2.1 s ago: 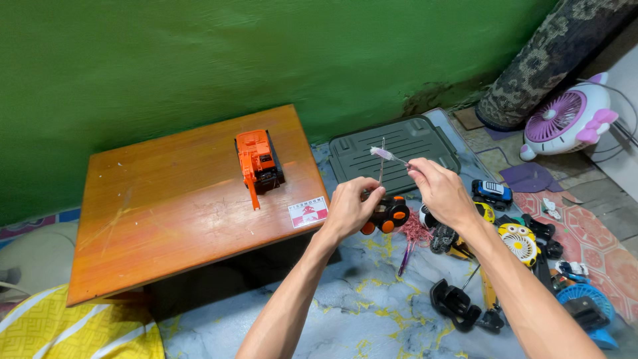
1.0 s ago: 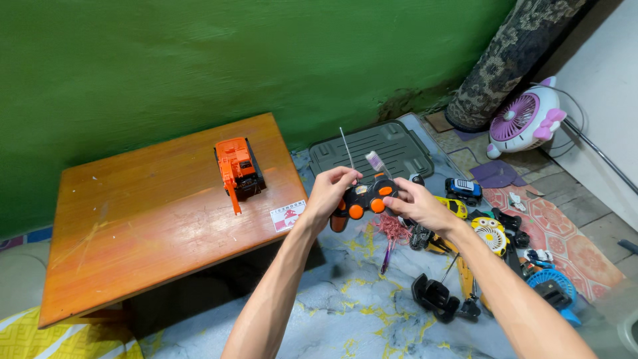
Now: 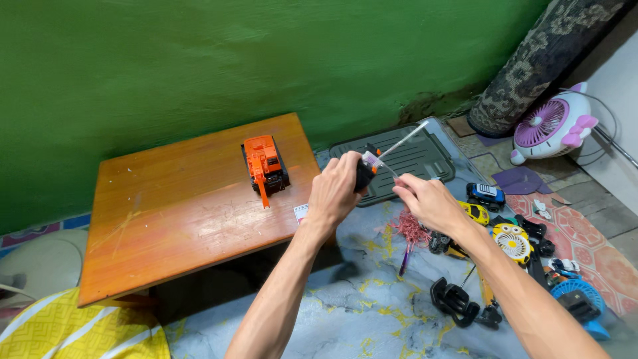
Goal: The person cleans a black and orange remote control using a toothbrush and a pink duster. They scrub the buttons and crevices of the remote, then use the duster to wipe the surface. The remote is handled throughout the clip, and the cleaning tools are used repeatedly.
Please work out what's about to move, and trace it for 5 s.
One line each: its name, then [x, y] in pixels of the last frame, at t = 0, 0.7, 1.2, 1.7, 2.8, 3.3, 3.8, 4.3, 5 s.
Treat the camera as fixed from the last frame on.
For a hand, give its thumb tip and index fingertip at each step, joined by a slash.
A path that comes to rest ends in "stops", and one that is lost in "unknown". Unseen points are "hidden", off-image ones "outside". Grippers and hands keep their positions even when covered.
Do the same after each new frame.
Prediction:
black and orange remote control: [361, 172] [357, 168] [342, 160] [342, 168] [324, 168] [320, 170] [331, 184] [332, 178] [333, 171]
clear and pink toothbrush: [392, 174] [383, 171] [378, 182] [378, 178] [356, 177] [349, 180] [355, 180] [370, 182] [364, 177]
left hand: [365, 189]/[357, 161] [359, 185]/[349, 161] [343, 178]/[333, 154] [346, 180]/[334, 160] [330, 181]/[317, 158] [323, 190]/[313, 162] [334, 201]/[329, 171] [336, 194]/[326, 168] [337, 185]/[328, 162]
right hand: [397, 190]/[399, 187] [386, 188]/[396, 197] [382, 199]/[389, 208] [379, 197]/[384, 207] [359, 190]/[366, 201] [356, 196]/[369, 204] [356, 192]/[367, 200] [376, 191]/[393, 203] [373, 189]/[386, 195]

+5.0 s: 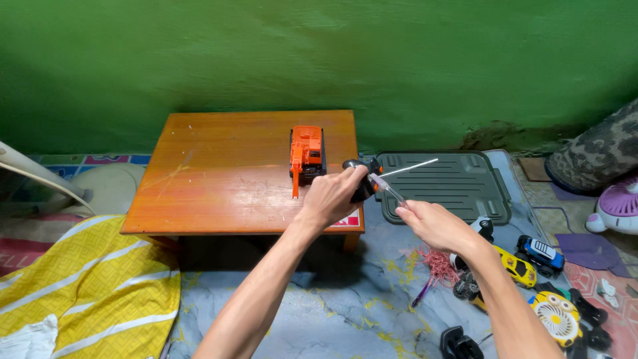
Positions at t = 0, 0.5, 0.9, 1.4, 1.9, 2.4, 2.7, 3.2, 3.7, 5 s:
black and orange remote control: [364, 181] [380, 188] [365, 175] [368, 176] [361, 177] [364, 174] [373, 175] [359, 176] [356, 177] [369, 174]
clear and pink toothbrush: [396, 195] [394, 190] [400, 189] [398, 187] [417, 183] [389, 198] [400, 184] [395, 215] [386, 197] [399, 217]
left hand: [364, 196]/[361, 171] [380, 203]/[377, 178] [363, 191]/[359, 164] [369, 192]/[362, 165] [367, 187]/[358, 167] [368, 183]/[353, 167] [373, 189]/[362, 168] [352, 185]/[347, 168] [354, 193]/[348, 170] [357, 182]/[364, 173]
right hand: [401, 211]/[414, 221] [397, 205]/[408, 214] [400, 204]/[415, 218] [399, 202]/[411, 215] [419, 201]/[433, 217] [391, 210]/[402, 219] [401, 198]/[413, 209] [399, 226]/[411, 224] [389, 211]/[403, 223] [402, 229]/[416, 237]

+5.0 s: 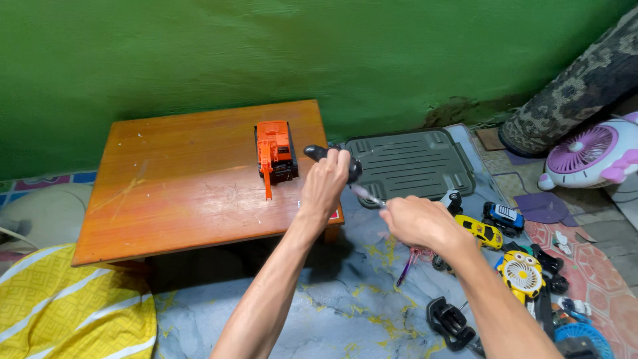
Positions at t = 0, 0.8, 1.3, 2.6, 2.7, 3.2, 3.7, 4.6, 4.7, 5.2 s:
black and orange remote control: [345, 165] [427, 156] [416, 151] [437, 153] [436, 153] [425, 152] [436, 159] [472, 184] [476, 181] [477, 180]
clear and pink toothbrush: [380, 203] [458, 160] [454, 171] [466, 187] [466, 182] [449, 187] [479, 172] [518, 199] [521, 198] [534, 199]
left hand: [334, 174]/[340, 163] [400, 190]/[399, 149] [416, 170]/[403, 148] [434, 173]/[418, 152] [435, 173]/[418, 152] [422, 171]/[409, 151] [431, 167]/[426, 163] [465, 195]/[454, 186] stops
right hand: [386, 215]/[399, 221] [428, 181]/[431, 169] [444, 187]/[447, 178] [477, 201]/[478, 202] [476, 195]/[483, 196] [455, 195]/[458, 199] [480, 188]/[488, 197] [532, 204]/[537, 202] [540, 207]/[543, 205] [551, 207]/[557, 207]

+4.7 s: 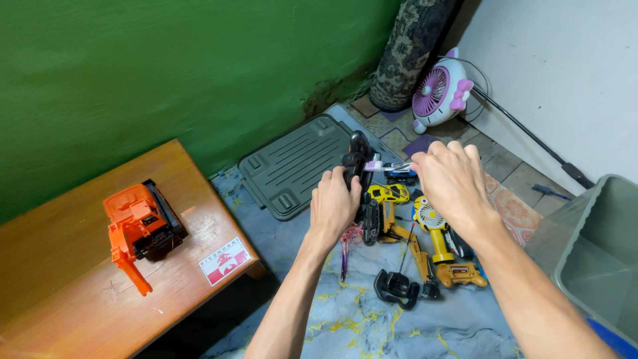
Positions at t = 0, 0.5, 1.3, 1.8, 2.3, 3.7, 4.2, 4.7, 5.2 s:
black and orange remote control: [358, 165] [358, 163] [367, 162] [366, 166] [349, 154] [333, 144] [326, 154] [355, 145] [365, 148]
clear and pink toothbrush: [399, 167] [408, 164] [405, 175] [406, 176] [411, 145] [385, 166] [364, 172] [388, 173] [403, 176]
left hand: [356, 177]/[344, 170] [355, 179]/[342, 171] [364, 180]/[351, 168] [362, 184]/[349, 171] [344, 165]/[337, 160] [328, 161]/[320, 151] [330, 165]/[326, 162] [355, 163]/[344, 153] [365, 165]/[356, 154]
right hand: [415, 169]/[417, 165] [423, 166]/[428, 163] [419, 175]/[425, 170] [421, 175]/[424, 169] [431, 157]/[430, 157] [405, 175]/[414, 183] [375, 184]/[376, 191] [397, 191]/[400, 194] [412, 190]/[413, 195]

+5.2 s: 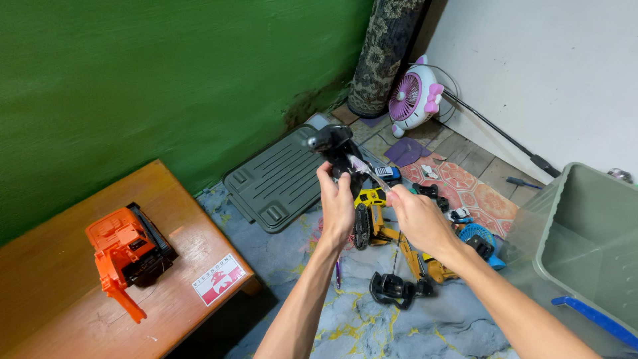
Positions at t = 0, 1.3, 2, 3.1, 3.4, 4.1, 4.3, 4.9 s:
black and orange remote control: [342, 158] [347, 165] [350, 170] [361, 175] [359, 171] [370, 199] [371, 211] [383, 204]
clear and pink toothbrush: [380, 182] [392, 185] [394, 193] [389, 192] [402, 199] [404, 206] [409, 205] [425, 202]
left hand: [344, 174]/[334, 163] [344, 176]/[341, 168] [346, 178]/[340, 172] [359, 181]/[359, 186] [354, 177]/[350, 179] [362, 201]/[358, 203] [366, 211]/[358, 209] [376, 207]/[365, 205]
right hand: [389, 194]/[392, 199] [406, 203]/[416, 205] [408, 209]/[416, 211] [402, 208]/[405, 215] [416, 213]/[421, 219] [425, 208]/[430, 207] [425, 203]/[430, 200] [441, 200]/[441, 199]

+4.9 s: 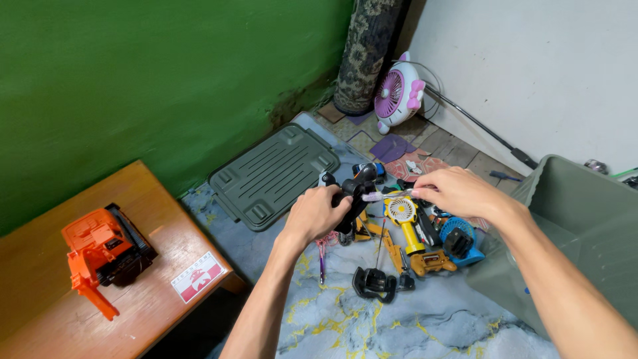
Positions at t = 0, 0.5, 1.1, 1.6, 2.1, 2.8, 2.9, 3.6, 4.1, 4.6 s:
black and orange remote control: [356, 196] [337, 183] [282, 190] [272, 207] [293, 215] [285, 216] [273, 217] [270, 230] [272, 227] [270, 221]
clear and pink toothbrush: [399, 194] [371, 199] [315, 212] [307, 205] [324, 224] [308, 212] [308, 202] [307, 205] [325, 185] [322, 171]
left hand: [348, 199]/[340, 198] [336, 195]/[324, 187] [282, 204]/[269, 199] [272, 224]/[257, 221] [291, 231]/[275, 224] [283, 232]/[270, 224] [271, 228]/[260, 222] [263, 233]/[258, 235] [263, 229]/[258, 227] [263, 221]/[260, 221]
right hand: [413, 192]/[414, 191] [383, 202]/[387, 205] [325, 213]/[326, 213] [323, 198]/[323, 192] [334, 217]/[333, 210] [320, 206]/[318, 199] [322, 193]/[320, 189] [321, 196]/[318, 191] [337, 183]/[335, 177] [339, 173]/[334, 169]

